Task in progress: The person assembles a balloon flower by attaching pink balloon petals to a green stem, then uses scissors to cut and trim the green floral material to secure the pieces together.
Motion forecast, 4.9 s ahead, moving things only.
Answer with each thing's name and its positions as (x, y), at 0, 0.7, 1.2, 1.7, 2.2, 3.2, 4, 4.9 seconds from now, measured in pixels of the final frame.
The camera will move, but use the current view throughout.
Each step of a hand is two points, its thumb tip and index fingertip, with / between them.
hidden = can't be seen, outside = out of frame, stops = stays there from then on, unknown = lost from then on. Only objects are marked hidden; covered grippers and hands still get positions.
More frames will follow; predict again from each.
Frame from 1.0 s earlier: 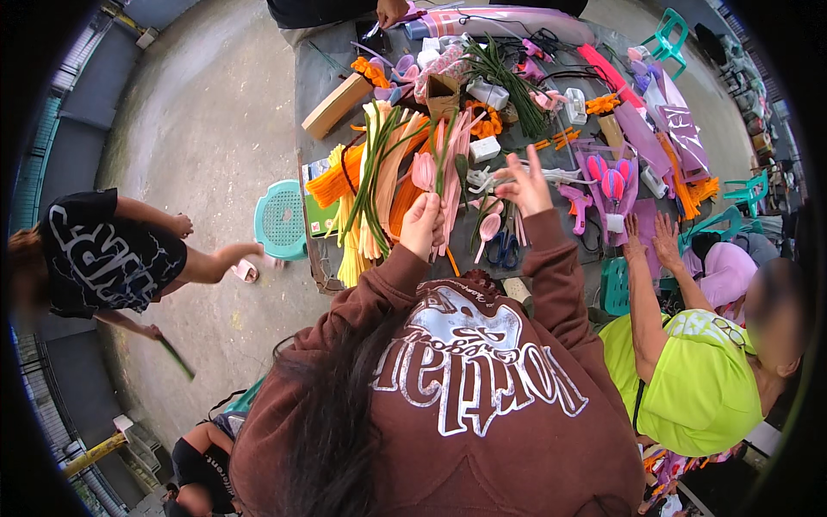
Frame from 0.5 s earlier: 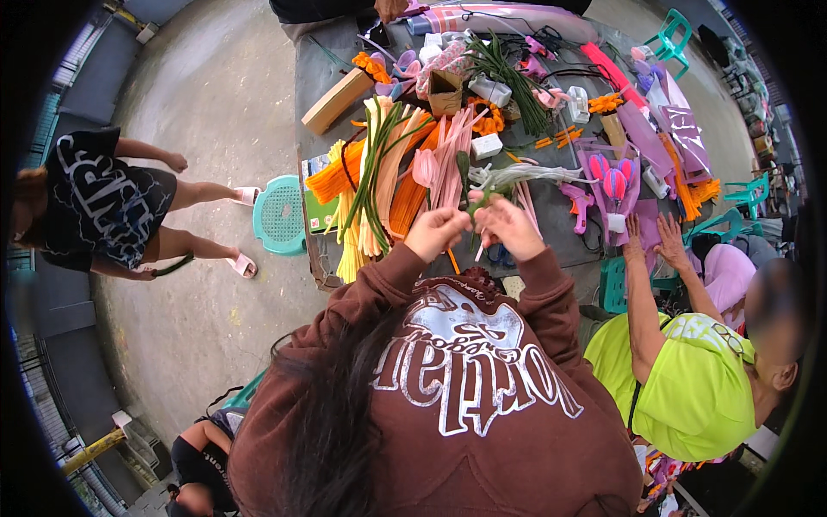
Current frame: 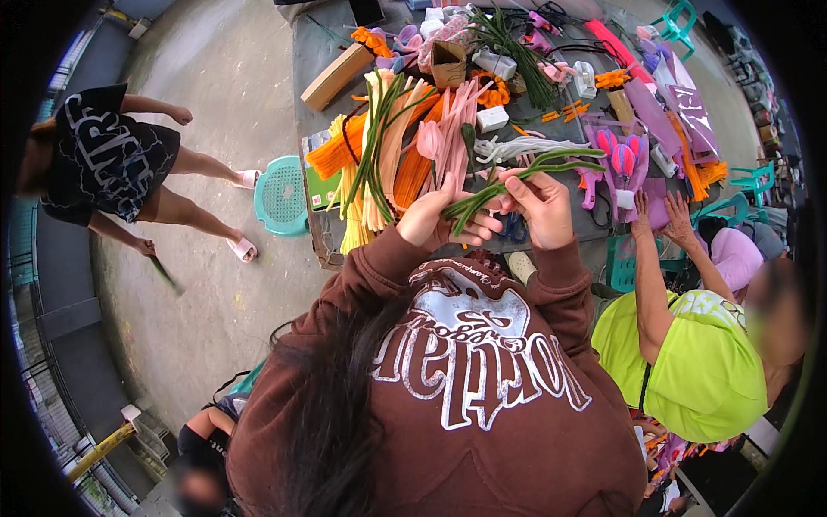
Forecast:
green pipe-cleaner stem bunch: (517, 178) (493, 171) (480, 151) (486, 147) (491, 140) (472, 139) (459, 147) (468, 154)
left hand: (460, 183)/(493, 205) (468, 219)/(475, 204) (461, 202)/(467, 188) (456, 186)/(464, 178) (461, 173)/(462, 176) (446, 161)/(449, 170) (443, 161)/(454, 173) (457, 166)/(455, 164)
right hand: (509, 182)/(503, 177) (486, 181)/(481, 171) (470, 159)/(468, 151) (476, 147)/(482, 141) (472, 148)/(470, 146) (456, 156)/(454, 155) (463, 152)/(455, 131) (459, 151)/(464, 150)

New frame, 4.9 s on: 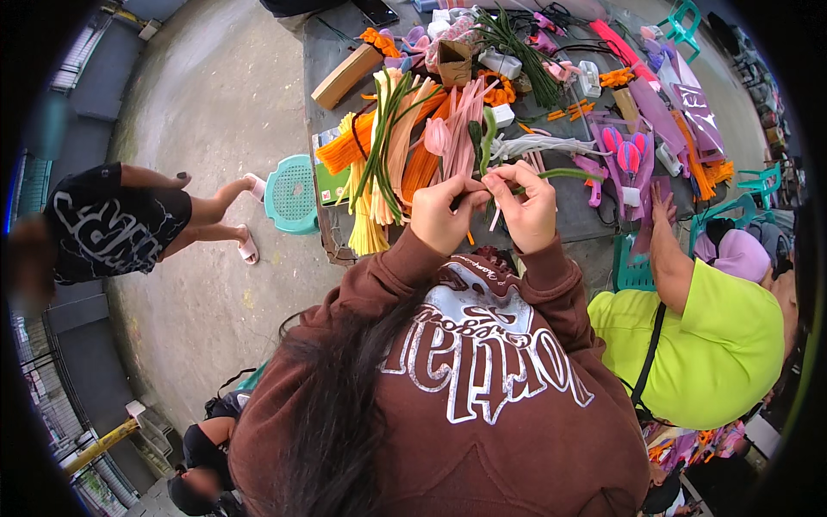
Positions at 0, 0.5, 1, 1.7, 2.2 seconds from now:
green pipe-cleaner stem bunch: (495, 185) (496, 181) (498, 191) (471, 172) (461, 175)
left hand: (484, 196)/(481, 193) (485, 202)/(496, 186) (471, 195)/(475, 185) (468, 189)/(466, 184) (464, 179)/(458, 178)
right hand: (487, 183)/(491, 180) (492, 191)/(492, 183) (482, 194)/(483, 175) (475, 196)/(473, 177) (471, 200)/(475, 181)

